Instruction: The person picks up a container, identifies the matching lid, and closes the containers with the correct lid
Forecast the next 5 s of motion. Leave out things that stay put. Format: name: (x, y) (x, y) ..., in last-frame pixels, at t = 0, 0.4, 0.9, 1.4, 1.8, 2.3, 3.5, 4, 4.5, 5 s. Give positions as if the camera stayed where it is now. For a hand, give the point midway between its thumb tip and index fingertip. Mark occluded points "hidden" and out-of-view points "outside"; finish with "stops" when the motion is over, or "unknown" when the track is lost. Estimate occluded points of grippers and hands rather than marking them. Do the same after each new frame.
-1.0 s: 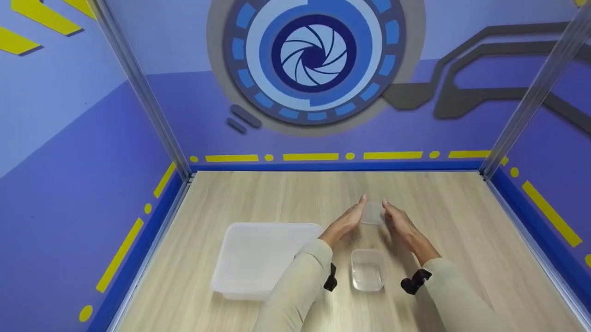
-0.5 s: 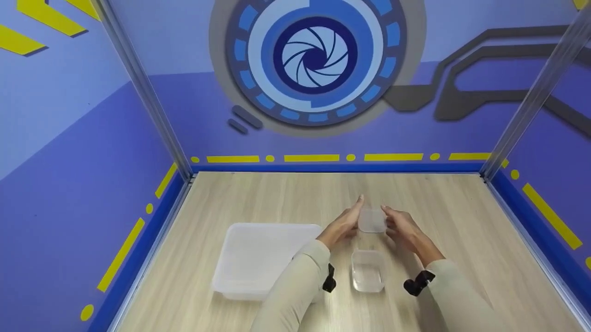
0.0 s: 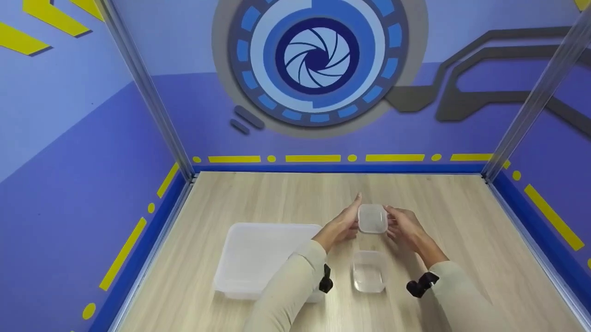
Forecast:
small translucent square lid: (372, 219) (375, 211) (374, 205) (371, 206) (369, 203) (367, 204) (368, 210) (370, 221) (371, 234) (370, 250)
left hand: (365, 208) (368, 203) (362, 198) (356, 201) (353, 202) (352, 208) (355, 211) (357, 220) (359, 232) (358, 248)
right hand: (386, 212) (392, 206) (391, 199) (390, 200) (389, 201) (386, 202) (388, 209) (390, 217) (388, 229) (385, 243)

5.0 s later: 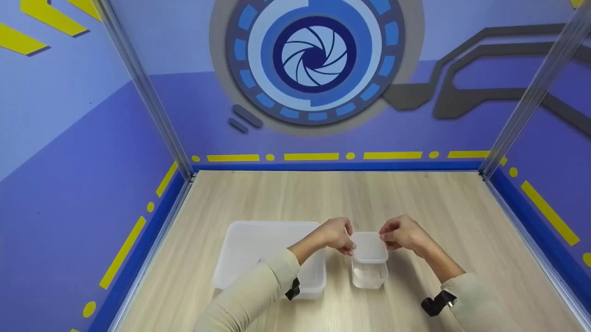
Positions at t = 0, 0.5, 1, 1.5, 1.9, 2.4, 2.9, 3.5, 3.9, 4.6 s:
small translucent square lid: (368, 246) (370, 257) (370, 262) (369, 259) (369, 261) (370, 263) (369, 258) (368, 260) (369, 260) (370, 255)
left hand: (356, 245) (355, 256) (355, 259) (355, 253) (356, 256) (356, 257) (357, 254) (358, 253) (357, 253) (358, 248)
right hand: (383, 240) (382, 249) (383, 256) (382, 252) (383, 254) (385, 258) (384, 253) (383, 255) (383, 255) (382, 249)

